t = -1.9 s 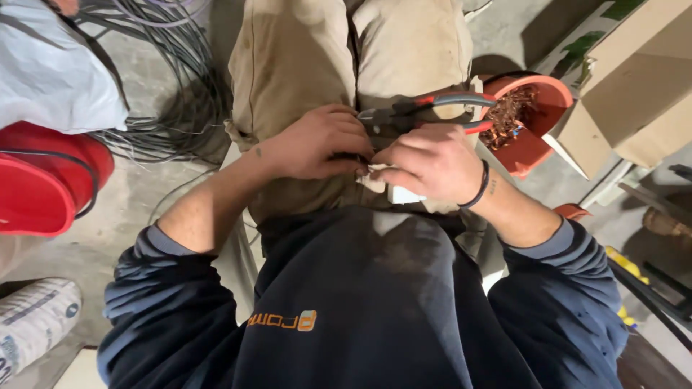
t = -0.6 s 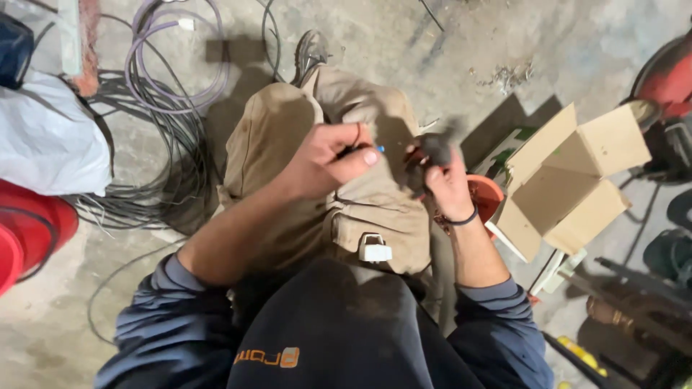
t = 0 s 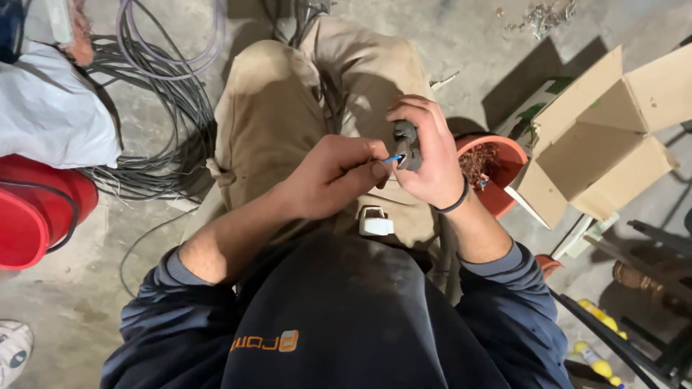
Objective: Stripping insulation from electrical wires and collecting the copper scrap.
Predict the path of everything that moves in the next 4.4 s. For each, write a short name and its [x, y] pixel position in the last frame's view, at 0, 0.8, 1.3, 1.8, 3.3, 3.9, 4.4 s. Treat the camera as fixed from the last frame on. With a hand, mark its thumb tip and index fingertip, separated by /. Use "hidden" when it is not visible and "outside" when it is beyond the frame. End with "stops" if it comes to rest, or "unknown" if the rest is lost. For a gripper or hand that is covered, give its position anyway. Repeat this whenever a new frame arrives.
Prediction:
red and black cutting pliers: [404, 140] [394, 155] stops
left hand: [382, 168]/[379, 179] [383, 184]/[372, 181] [382, 166]/[379, 174] [379, 161]/[382, 186] [381, 175]/[380, 163] [385, 178]/[382, 166] [384, 180]/[379, 175]
right hand: [387, 152]/[395, 115] [378, 175]/[387, 133] [367, 159]/[385, 119] [370, 139]/[386, 117] [378, 156]/[385, 124] [383, 160]/[385, 128] [365, 156]/[387, 126]

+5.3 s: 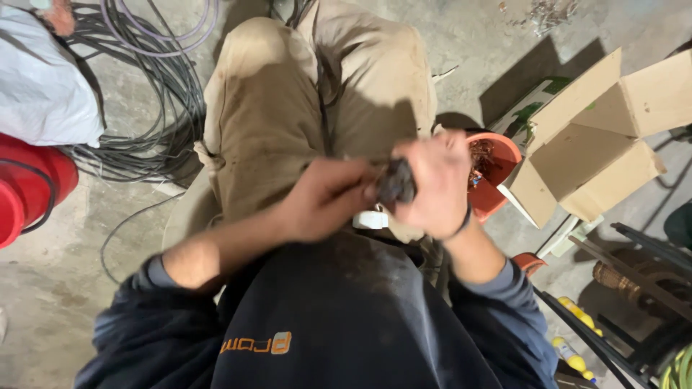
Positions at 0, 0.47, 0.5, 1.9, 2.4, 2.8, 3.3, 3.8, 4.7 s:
red and black cutting pliers: [397, 182] [365, 262] [365, 262] [451, 178] [323, 50] [355, 141] [362, 198] [454, 207] [480, 167]
black electrical cable: [370, 179] [337, 259] [336, 260] [293, 217] [309, 207] [322, 198] [322, 212] [370, 195] [402, 155]
white plastic plug: [371, 219] [371, 219] [371, 219] [371, 219] [311, 66] [320, 158] [335, 180] [356, 181] [396, 183]
left hand: [377, 191]/[375, 196] [353, 264]/[340, 260] [353, 266]/[341, 261] [279, 217]/[301, 224] [296, 207]/[310, 220] [311, 204]/[320, 204] [340, 235]/[338, 222] [384, 216]/[387, 201] [401, 177]/[405, 167]
right hand: [372, 188]/[396, 156] [362, 260]/[359, 239] [361, 262]/[359, 241] [431, 192]/[431, 165] [322, 69]/[322, 25] [339, 159]/[356, 116] [351, 220]/[349, 161] [436, 211]/[447, 185] [455, 185]/[470, 146]

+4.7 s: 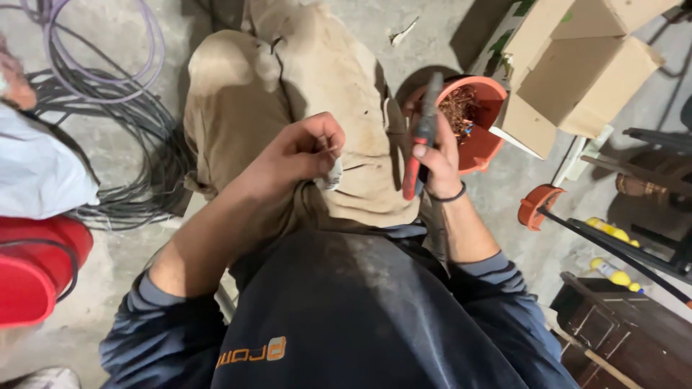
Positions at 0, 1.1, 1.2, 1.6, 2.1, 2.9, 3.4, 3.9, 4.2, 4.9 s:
red and black cutting pliers: [424, 130] [260, 100] [270, 110] [293, 126] [293, 144] [275, 159] [409, 130] [390, 157] [386, 175] [383, 171]
black electrical cable: [325, 146] [252, 212] [240, 204] [108, 145] [183, 140] [180, 134] [302, 188] [344, 188] [343, 208] [347, 203]
left hand: [332, 168]/[333, 156] [247, 220]/[266, 215] [235, 214]/[255, 209] [19, 178]/[47, 169] [146, 174]/[165, 161] [205, 154]/[192, 124] [330, 216]/[320, 198] [365, 197]/[366, 197] [374, 218]/[366, 225] [371, 216]/[369, 207]
right hand: [404, 155]/[410, 112] [259, 123]/[265, 75] [272, 131]/[274, 88] [295, 149]/[295, 119] [295, 165]/[294, 137] [280, 175]/[276, 157] [393, 156]/[395, 121] [361, 172]/[374, 135] [356, 190]/[368, 146] [360, 190]/[370, 151]

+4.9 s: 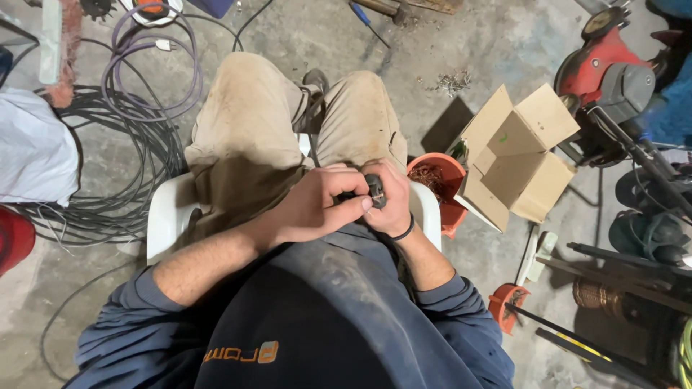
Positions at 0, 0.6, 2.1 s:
black electrical cable: [348, 196] [344, 189] [312, 163]
right hand: [354, 198]/[365, 174] [349, 181]/[367, 148] [344, 195]/[364, 167]

